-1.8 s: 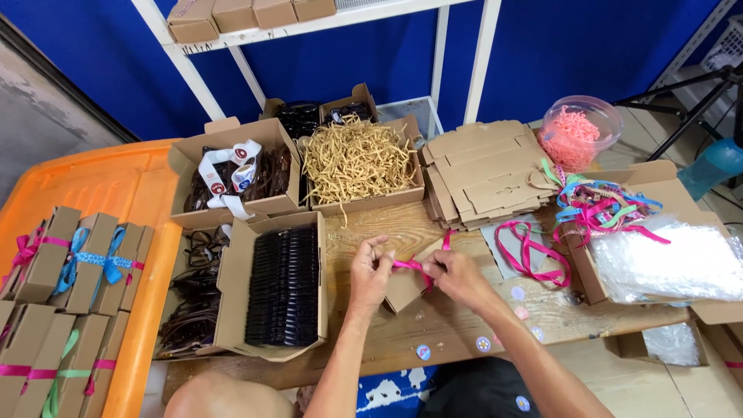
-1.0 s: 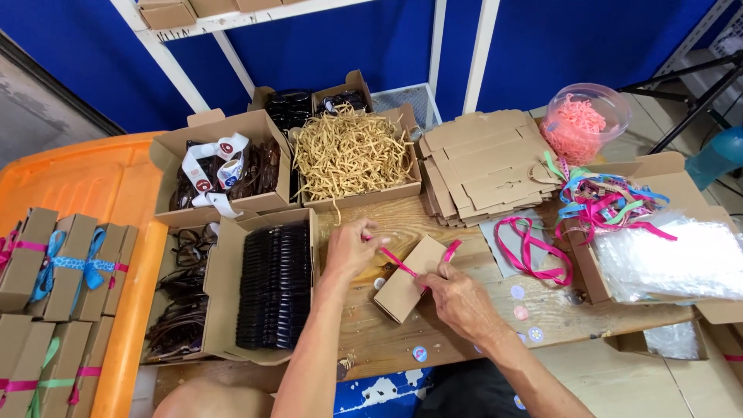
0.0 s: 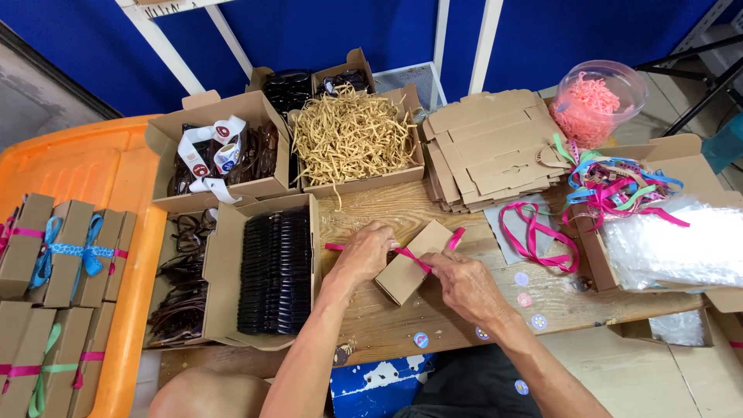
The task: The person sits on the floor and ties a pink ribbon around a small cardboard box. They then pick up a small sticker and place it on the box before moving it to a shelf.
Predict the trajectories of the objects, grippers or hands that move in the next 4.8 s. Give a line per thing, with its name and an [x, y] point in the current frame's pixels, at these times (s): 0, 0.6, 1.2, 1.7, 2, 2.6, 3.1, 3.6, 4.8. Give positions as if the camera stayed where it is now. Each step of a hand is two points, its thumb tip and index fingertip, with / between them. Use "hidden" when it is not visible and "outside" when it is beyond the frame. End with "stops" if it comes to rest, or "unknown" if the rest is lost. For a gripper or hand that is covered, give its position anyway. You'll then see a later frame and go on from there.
pink satin ribbon: [411, 255] [408, 255] [415, 251] [422, 254] [424, 256] [428, 261] [427, 261] [417, 252] [424, 258]
left hand: [390, 246]/[390, 249] [379, 251]/[380, 256] [411, 246]/[414, 241] [419, 254]/[414, 242] [417, 255]/[410, 242] [418, 253]/[413, 243] [412, 254]/[414, 243] [416, 262]/[409, 244] [403, 260]/[403, 236]
right hand: [430, 266]/[414, 261] [434, 266]/[418, 267] [434, 267]/[419, 269] [436, 267]/[420, 269] [442, 265]/[423, 265] [441, 273]/[442, 265] [423, 247]/[418, 251] [421, 245]/[425, 244] [429, 260]/[423, 261]

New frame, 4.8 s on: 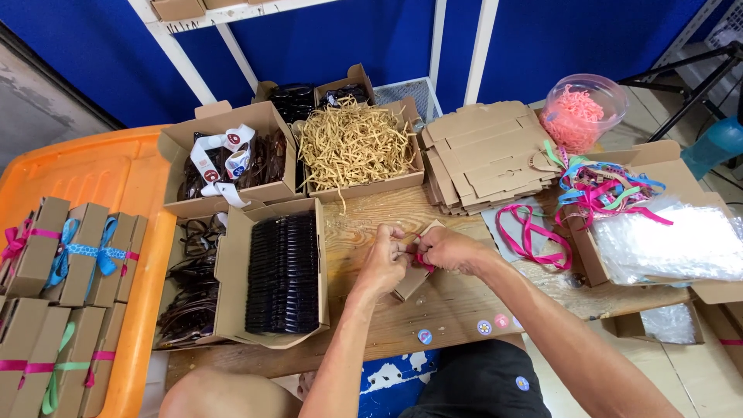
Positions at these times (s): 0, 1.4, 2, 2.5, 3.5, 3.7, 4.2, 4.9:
small brown cardboard box: [416, 265] [422, 257] [418, 249] stops
left hand: [402, 260]/[402, 237] [410, 262]/[384, 252] [392, 249]/[384, 248] [398, 256]/[392, 250] [412, 250]/[408, 254] [409, 255]/[403, 248] [398, 272]/[398, 253] [414, 276]/[414, 256]
right hand: [426, 261]/[421, 262] [431, 243]/[448, 223] [434, 255]/[454, 233] [432, 253]/[454, 232] [433, 252]/[452, 233] [434, 254]/[451, 233] [434, 254]/[451, 235] [431, 248]/[454, 238]

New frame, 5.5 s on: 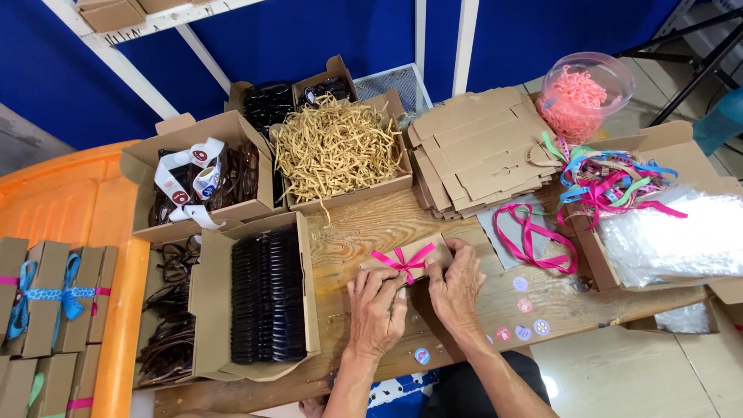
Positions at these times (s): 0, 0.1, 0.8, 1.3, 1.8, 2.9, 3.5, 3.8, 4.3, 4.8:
left hand: [401, 291]/[407, 277] [400, 291]/[408, 278] [399, 281]/[387, 274] [404, 277]/[387, 262] [386, 280]/[370, 259] [380, 268]/[377, 277] [374, 261]/[386, 247] [393, 266]/[410, 257] [386, 266]/[400, 253] [387, 265]/[383, 244]
right hand: [432, 262]/[447, 247] [435, 262]/[447, 247] [434, 259]/[439, 251] [430, 264]/[425, 264] [424, 260]/[427, 248] [390, 295]/[383, 280] [394, 294]/[388, 288] [396, 292]/[388, 283] [391, 297]/[390, 289] [420, 357]/[408, 347]

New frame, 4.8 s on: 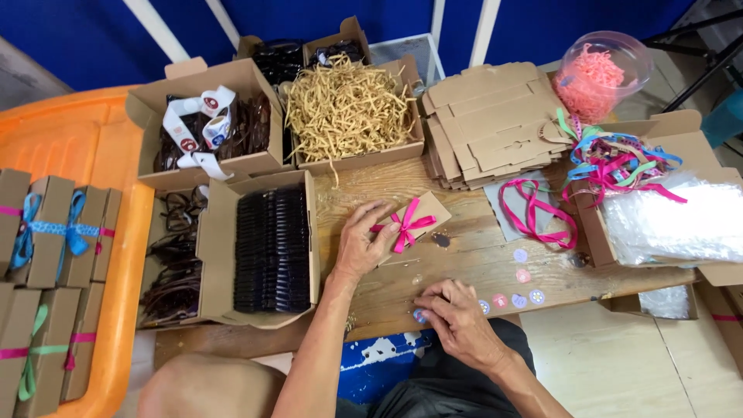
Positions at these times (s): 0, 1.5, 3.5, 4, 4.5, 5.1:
white sticker roll strip: [182, 129] [182, 129] [177, 112] [180, 132] [180, 133] [176, 124]
left hand: [397, 225]/[395, 205] [385, 219]/[388, 197] [208, 151]/[215, 136] [167, 148]/[161, 149] [178, 149]/[157, 138] [157, 130]/[144, 121]
right hand: [424, 311]/[413, 302] [483, 374]/[471, 365] unknown

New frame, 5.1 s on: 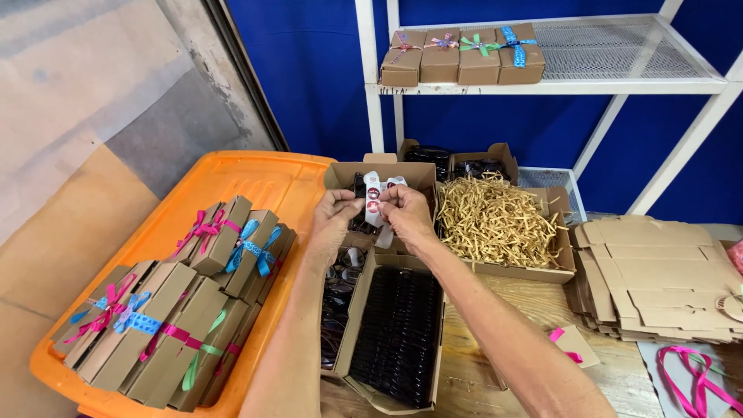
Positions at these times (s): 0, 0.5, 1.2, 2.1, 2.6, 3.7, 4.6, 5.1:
pink satin ribbon: [557, 345] [557, 345] [557, 345] [557, 345] [557, 345] [555, 368] [559, 361] [562, 357]
white sticker roll strip: [373, 202] [373, 200] [374, 197] [357, 192] [361, 196] stops
small round red sticker: [373, 207] [370, 204] [373, 204] [443, 225] [573, 333] [552, 361] hidden hidden
left hand: [362, 204]/[353, 194] [372, 214]/[370, 190] [372, 214]/[374, 192] [360, 205]/[346, 187] [463, 263]/[439, 230] [581, 414]/[541, 355] [573, 397]/[542, 358] [572, 398]/[548, 358]
right hand: [379, 205]/[378, 199] [373, 204]/[370, 194] [379, 200]/[376, 203] [449, 227]/[448, 224] [582, 334]/[597, 317] [564, 351]/[553, 338] [561, 378]/[556, 350] [547, 396]/[548, 350]

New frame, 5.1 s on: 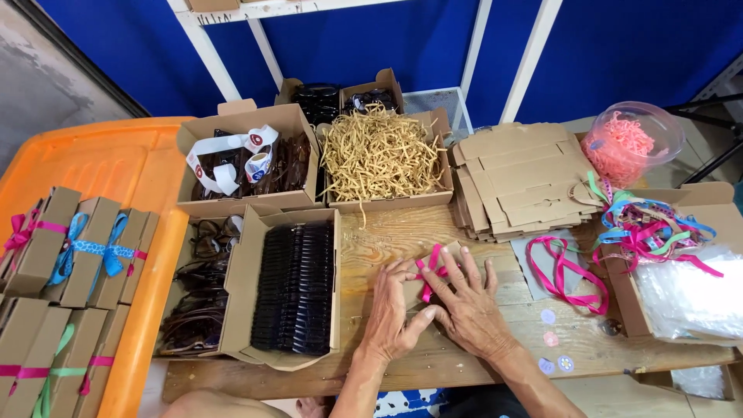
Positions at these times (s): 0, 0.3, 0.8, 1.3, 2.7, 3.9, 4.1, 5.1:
left hand: [434, 309]/[417, 278] [432, 309]/[418, 278] [433, 311]/[425, 278] [439, 310]/[431, 283] [437, 310]/[422, 279] [411, 302]/[394, 270] [419, 299]/[390, 275] [423, 313]/[389, 298]
right hand: [424, 311]/[423, 269] [421, 314]/[420, 269] [426, 314]/[430, 277] [432, 311]/[432, 274] [427, 313]/[431, 267] [467, 283]/[479, 261] [467, 283]/[482, 263] [489, 278]/[493, 248]

